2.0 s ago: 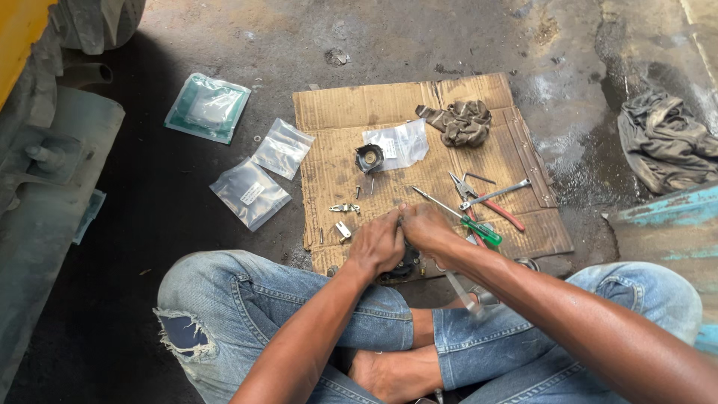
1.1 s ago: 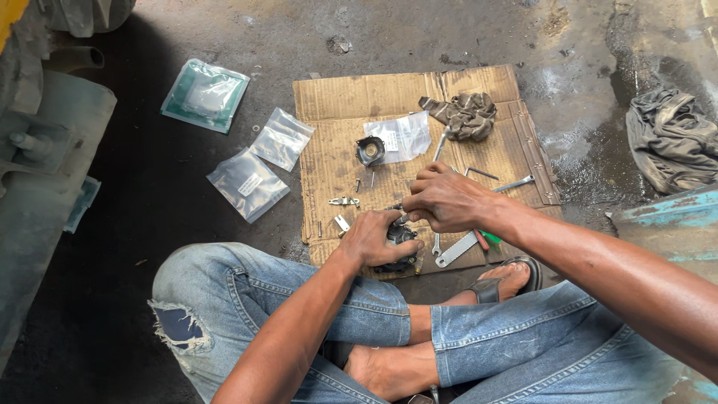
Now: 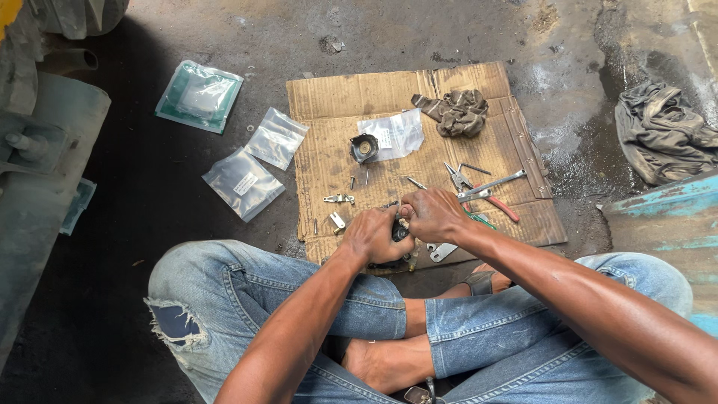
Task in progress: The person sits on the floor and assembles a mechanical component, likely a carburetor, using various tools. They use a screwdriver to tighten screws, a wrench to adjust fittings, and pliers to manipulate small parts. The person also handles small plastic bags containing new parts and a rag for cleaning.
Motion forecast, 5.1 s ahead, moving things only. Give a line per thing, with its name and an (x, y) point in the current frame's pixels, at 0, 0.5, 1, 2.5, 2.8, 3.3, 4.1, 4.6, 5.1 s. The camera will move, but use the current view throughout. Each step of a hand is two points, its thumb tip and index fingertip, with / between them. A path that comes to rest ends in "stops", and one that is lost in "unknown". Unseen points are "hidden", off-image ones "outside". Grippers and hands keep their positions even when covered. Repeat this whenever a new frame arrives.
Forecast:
long silver ring wrench: (447, 200) (452, 219) (442, 231) (406, 159) (409, 159) (418, 165) (448, 217) (442, 231) (478, 202)
left hand: (406, 241)/(392, 224) (408, 241)/(393, 215) (407, 240)/(393, 206) (407, 240)/(391, 219) (408, 242)/(389, 221) (409, 241)/(392, 219) (405, 242)/(388, 214) (406, 240)/(393, 216) (398, 272)/(399, 220)
right hand: (413, 215)/(418, 220) (403, 208)/(411, 223) (401, 203)/(407, 219) (405, 221)/(408, 209) (404, 222)/(408, 210) (402, 220)/(408, 212) (401, 206)/(417, 222) (405, 206)/(409, 217) (430, 203)/(450, 218)

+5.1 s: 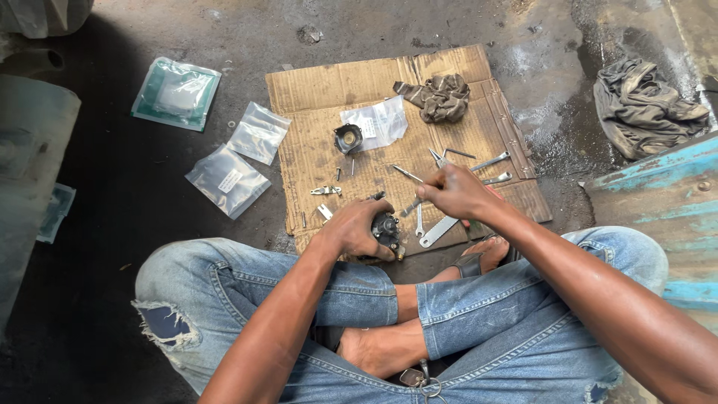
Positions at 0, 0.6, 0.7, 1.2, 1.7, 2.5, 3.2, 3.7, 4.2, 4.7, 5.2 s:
black carburetor body: (384, 230) (377, 214) (375, 213) (375, 215) (376, 216) (375, 220) (377, 220) (379, 217) (373, 201) stops
long silver ring wrench: (464, 186) (425, 157) (439, 175) (432, 174) (441, 179) (448, 199) (438, 192) (432, 201) (461, 183) (421, 172) (430, 177)
short metal driver bit: hidden (397, 206) (395, 206) (393, 204) (398, 204) (398, 213) (398, 223) (399, 219) (382, 186) (380, 160) (370, 169)
left hand: (389, 260)/(388, 209) (387, 235)/(376, 199) (386, 234)/(372, 198) (399, 209)/(393, 194) (395, 214)/(390, 210) (394, 218)/(390, 217) (387, 244)/(383, 201) (392, 232)/(381, 203) (389, 214)/(371, 184) stops
right hand: (417, 190)/(438, 204) (409, 197)/(404, 198) (407, 196)/(407, 199) (405, 197)/(402, 193) (403, 208)/(413, 197) (408, 212)/(420, 212) (405, 226)/(400, 215) (402, 213)/(415, 218) (405, 196)/(408, 190) (371, 175)/(396, 170) (375, 187)/(395, 179)

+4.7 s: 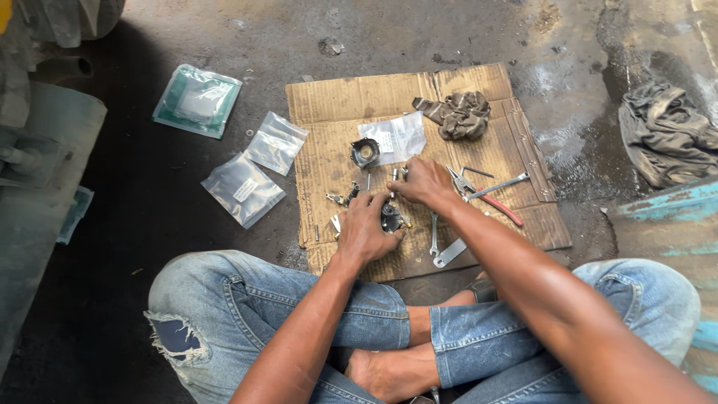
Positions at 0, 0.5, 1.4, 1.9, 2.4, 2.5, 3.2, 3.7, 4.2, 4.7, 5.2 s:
long silver ring wrench: (436, 189) (445, 194) (447, 188) (456, 187) (464, 200) (464, 190) (436, 174) (461, 258) (436, 177) (433, 176) (461, 234)
short metal driver bit: (395, 174) (384, 182) (394, 189) (404, 210) (410, 208) (411, 208) (410, 212) (405, 219) (410, 213) (410, 217) (405, 214)
left hand: (400, 235)/(386, 194) (398, 232)/(385, 197) (404, 229)/(387, 190) (404, 227)/(399, 207) (408, 220)/(404, 215) (407, 222)/(403, 215) (409, 224)/(406, 217) (406, 225)/(403, 221) (407, 225)/(405, 222) (406, 228)/(404, 224) (409, 223)/(400, 221)
right hand: (385, 189)/(411, 185) (388, 201)/(409, 194) (393, 187)/(406, 181) (429, 207)/(405, 203) (412, 224)/(416, 202) (420, 229)/(427, 197) (420, 226)/(413, 203) (413, 205)/(415, 227) (419, 211)/(425, 202) (415, 215)/(424, 201) (411, 201)/(417, 216)

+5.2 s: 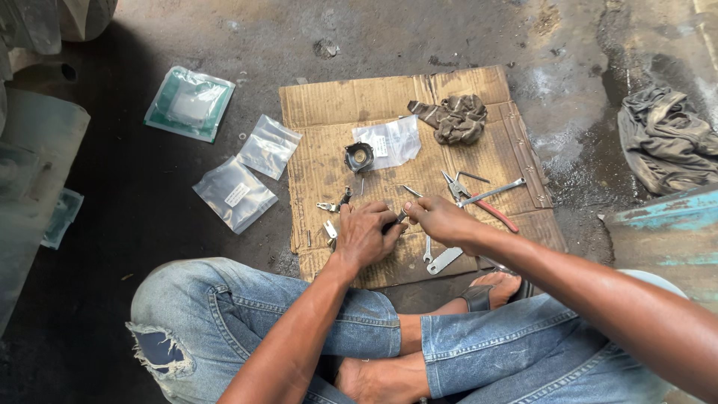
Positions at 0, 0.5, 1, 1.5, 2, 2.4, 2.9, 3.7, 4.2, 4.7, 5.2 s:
long silver ring wrench: (457, 239) (412, 168) (413, 169) (448, 197) (458, 215) (464, 241) (456, 215) (433, 176) (461, 200) (457, 209) (415, 166)
left hand: (404, 227)/(395, 225) (404, 230)/(398, 223) (401, 234)/(397, 223) (396, 230)/(390, 225) (390, 224)/(391, 220) (405, 230)/(395, 217) (404, 231)/(398, 222) (398, 230)/(391, 228) (392, 226)/(388, 224) (397, 228)/(396, 223) (399, 233)/(397, 225)
right hand: (407, 205)/(412, 219) (409, 211)/(417, 203) (412, 217)/(417, 204) (405, 218)/(419, 208) (403, 215)/(421, 212) (408, 210)/(412, 210) (416, 197)/(420, 210) (412, 227)/(419, 209) (403, 221)/(421, 212) (413, 200)/(420, 214) (408, 220)/(416, 208)

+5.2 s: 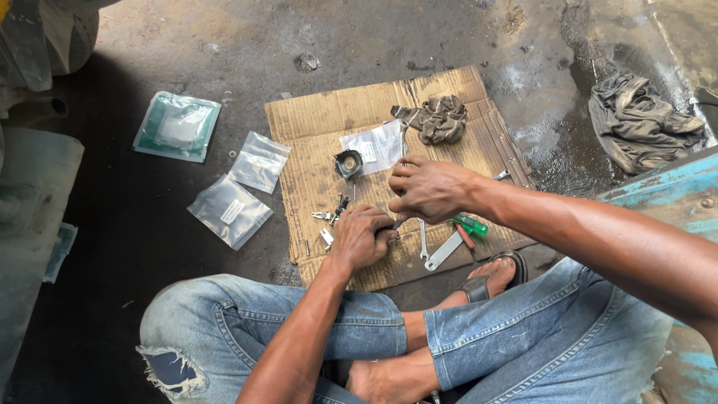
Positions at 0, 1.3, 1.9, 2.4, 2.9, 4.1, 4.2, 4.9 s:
long silver ring wrench: (403, 168) (441, 208) (399, 165) (403, 180) (399, 181) (422, 197) (423, 195) (413, 173)
short metal driver bit: (398, 222) hidden (398, 223) (394, 225) (390, 228) (392, 229) (393, 229) (374, 207)
left hand: (394, 235)/(391, 227) (393, 228)/(389, 223) (393, 233)/(391, 225) (394, 240)/(384, 231) (387, 240)/(378, 237) (389, 238)/(382, 207) (388, 242)/(372, 203) (384, 255)/(364, 209)
right hand: (402, 221)/(408, 209) (401, 217)/(416, 214) (403, 215)/(406, 209) (392, 230)/(396, 213) (396, 233)/(393, 211) (395, 234)/(388, 225) (397, 233)/(392, 226) (381, 203)/(377, 198)

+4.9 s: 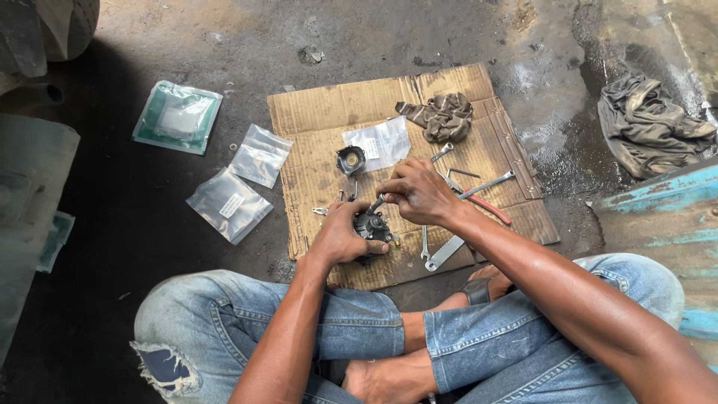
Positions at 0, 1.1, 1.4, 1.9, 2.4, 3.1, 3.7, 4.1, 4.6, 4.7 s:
long silver ring wrench: (416, 171) (407, 250) (425, 187) (396, 159) (408, 162) (428, 211) (404, 160) (421, 176) (427, 224) (430, 213)
left hand: (385, 253)/(365, 206) (380, 208)/(379, 205) (382, 208)/(380, 207) (383, 208)/(381, 207) (385, 206)/(381, 206) (384, 201)/(382, 203) (388, 205)/(384, 206) (380, 203)/(381, 209) (380, 202)/(379, 200) (383, 201)/(379, 201)
right hand: (383, 200)/(379, 195) (381, 193)/(377, 199) (386, 191)/(385, 189) (393, 192)/(376, 199) (388, 201)/(389, 194) (387, 184)/(389, 197) (386, 201)/(385, 195) (376, 201)/(394, 190) (379, 187)/(387, 192) (383, 188)/(389, 195)

